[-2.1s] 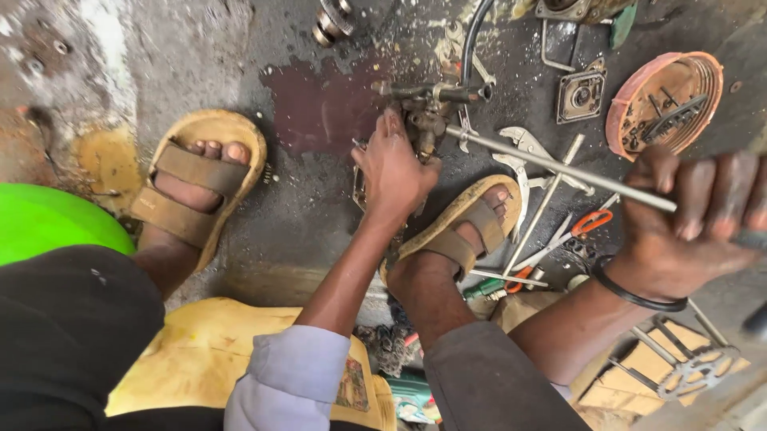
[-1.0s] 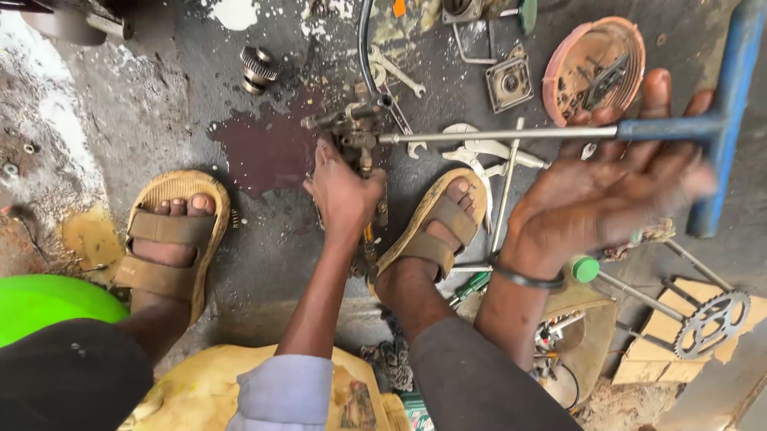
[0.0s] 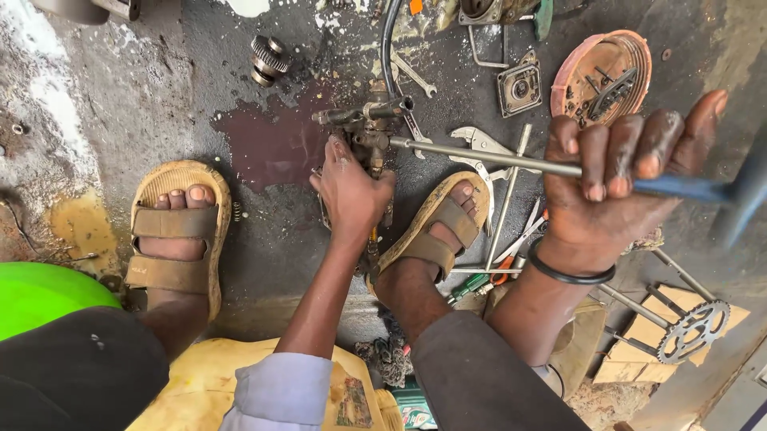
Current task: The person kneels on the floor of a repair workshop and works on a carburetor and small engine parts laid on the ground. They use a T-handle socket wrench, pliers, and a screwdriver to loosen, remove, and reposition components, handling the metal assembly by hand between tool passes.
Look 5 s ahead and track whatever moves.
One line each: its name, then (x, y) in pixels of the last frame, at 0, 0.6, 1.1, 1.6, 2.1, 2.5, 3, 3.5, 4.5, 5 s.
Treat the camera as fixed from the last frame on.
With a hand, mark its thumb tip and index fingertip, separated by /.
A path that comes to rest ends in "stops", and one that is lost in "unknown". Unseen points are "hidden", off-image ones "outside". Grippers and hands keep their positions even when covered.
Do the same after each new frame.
T-handle socket wrench with blue handle: (581, 172) (590, 164) (622, 214) (538, 184) (523, 185) stops
greasy metal carburetor/pump assembly: (357, 148) (357, 146) (361, 149) (362, 145) (360, 147) (357, 157) (362, 154) (364, 153) (362, 162) (361, 167)
valve fitting with yellow tube and black hose: (376, 144) (376, 140) (377, 141) (378, 140) (376, 141) (373, 149) (383, 144) (403, 154) (545, 188) (546, 182)
left hand: (387, 173)/(344, 140) (388, 173)/(350, 143) (392, 175)/(348, 137) (391, 173)/(347, 132) (388, 175)/(349, 138) (387, 178)/(345, 141) (379, 159)/(338, 145) (358, 151)/(338, 143) (389, 161)/(344, 140) (376, 184)/(350, 141)
right hand: (721, 125)/(648, 194) (746, 216)/(706, 155) (754, 253)/(730, 262) (599, 217)/(592, 213) (456, 111)/(476, 95) (529, 93)/(542, 88) (408, 175)/(416, 165) (395, 178)/(403, 174) (531, 206)/(549, 201) (497, 227)/(503, 223)

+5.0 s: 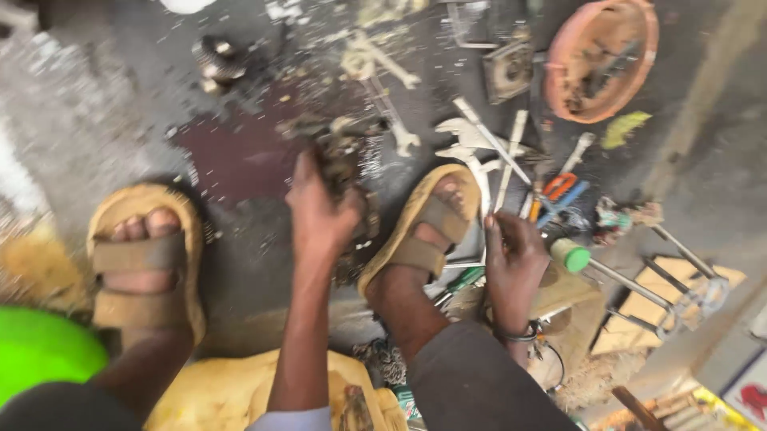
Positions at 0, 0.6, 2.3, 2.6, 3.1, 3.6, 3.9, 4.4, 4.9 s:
greasy metal carburetor/pump assembly: (338, 168) (327, 186) (327, 148) (276, 107) (318, 155) (309, 169) (302, 174) (298, 185) (311, 168)
red-handled pliers: hidden (451, 329) hidden (476, 133) (353, 133) (356, 133) (350, 132) (357, 153) (591, 117)
left hand: (356, 185)/(323, 140) (338, 173)/(307, 129) (331, 124)/(260, 101) (314, 115)/(253, 95) (324, 154)/(284, 107) (308, 159)/(293, 127) (298, 163)/(292, 129) (292, 170)/(294, 132) (316, 149)/(304, 121)
right hand: (491, 219)/(497, 214) (470, 298)/(484, 290) unknown

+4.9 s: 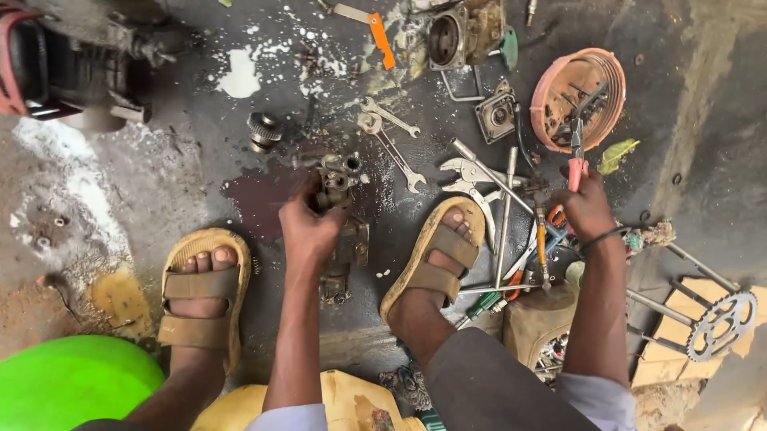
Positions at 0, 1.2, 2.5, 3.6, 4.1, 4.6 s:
greasy metal carburetor/pump assembly: (340, 215) (333, 173) (348, 191) (307, 215) (311, 234) (309, 227)
red-handled pliers: (576, 162) (410, 242) (579, 241) hidden (552, 258) (552, 258)
left hand: (344, 201)/(335, 180) (311, 152)/(295, 139) (375, 191)/(339, 170) (350, 236)/(332, 179) (325, 273)/(348, 213) (344, 253)/(309, 197)
right hand: (554, 198)/(562, 173) (424, 263)/(426, 249) (564, 252)/(571, 247) (541, 257)/(549, 237) unknown

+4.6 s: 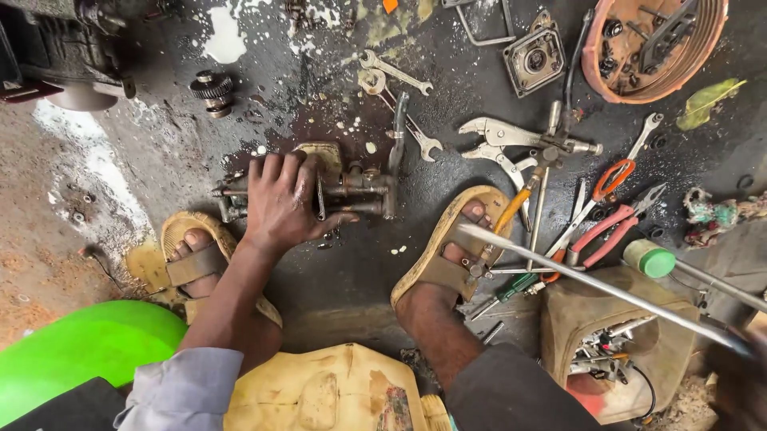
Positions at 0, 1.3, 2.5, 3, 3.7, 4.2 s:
T-handle socket wrench with blue handle: hidden (547, 191) (547, 181) (536, 196) stops
greasy metal carburetor/pump assembly: (314, 189) (313, 188) (302, 189) (299, 186) (307, 189) (300, 188)
left hand: (353, 218)/(313, 157) (337, 219)/(318, 156) (327, 219)/(307, 154) stops

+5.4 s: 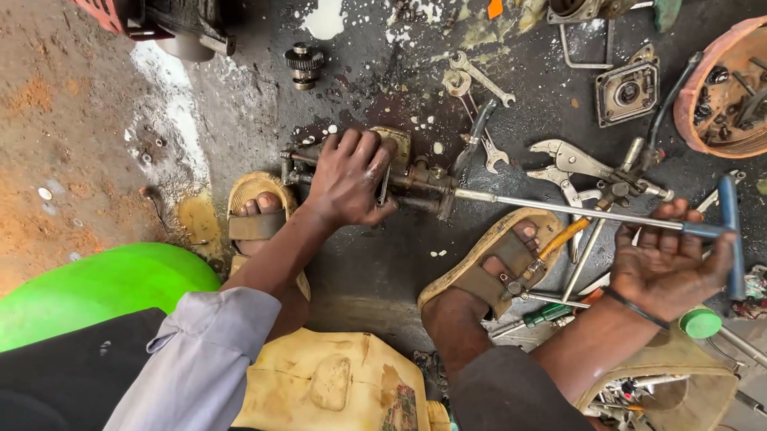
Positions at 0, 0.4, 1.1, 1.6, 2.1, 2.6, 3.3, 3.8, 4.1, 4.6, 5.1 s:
T-handle socket wrench with blue handle: (605, 215) (608, 240) (618, 238) (606, 237) (604, 223) (605, 222) (600, 240) (598, 229) (591, 243) (637, 254) (600, 229)
greasy metal carburetor/pump assembly: (378, 171) (376, 172) (378, 171) (378, 171) (376, 168) (376, 169) (372, 176) (368, 173) (371, 174) (363, 175) (362, 175)
left hand: (393, 205)/(385, 142) (392, 207)/(387, 141) (390, 205)/(385, 143) (392, 202)/(383, 140) (390, 201)/(380, 139) (391, 202)/(382, 141) (387, 207)/(379, 146) (385, 202)/(376, 151) (389, 205)/(370, 160) (383, 208)/(369, 166) (384, 209)/(366, 169)
right hand: (736, 241)/(696, 220) (719, 246)/(701, 276) (740, 249)/(722, 272) (740, 269)/(711, 269) (751, 245)/(720, 234) (759, 238)/(731, 226) (722, 210)/(709, 229) (743, 276)/(722, 249) (719, 242)/(710, 254) outside/(744, 287) (755, 254)/(705, 255)

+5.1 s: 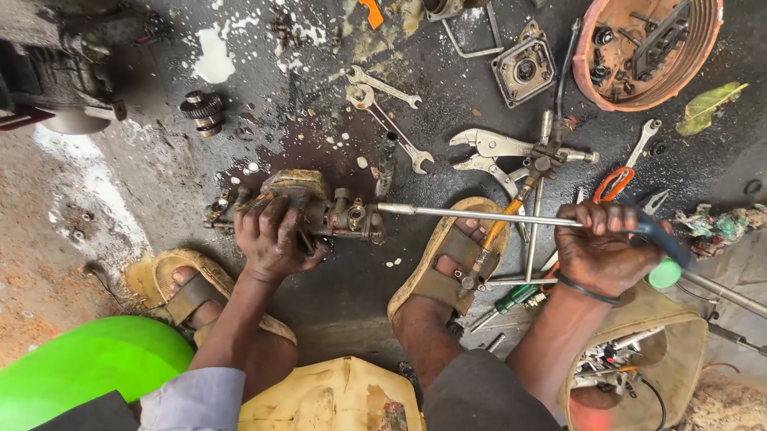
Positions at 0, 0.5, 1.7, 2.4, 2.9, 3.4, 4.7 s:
T-handle socket wrench with blue handle: (539, 220) (540, 231) (542, 209) (535, 210) (564, 186) (560, 211) (562, 181)
left hand: (327, 239)/(299, 205) (330, 238)/(302, 205) (333, 240)/(306, 206) (337, 242)/(312, 205) (337, 235)/(310, 185) (336, 236)/(308, 193) (335, 237)/(312, 196)
right hand: (677, 224)/(634, 231) (636, 223)/(629, 222) (604, 182)/(632, 170) (609, 186)/(629, 188) (679, 154)/(671, 167) (680, 200)/(682, 182) (686, 224)/(629, 194)

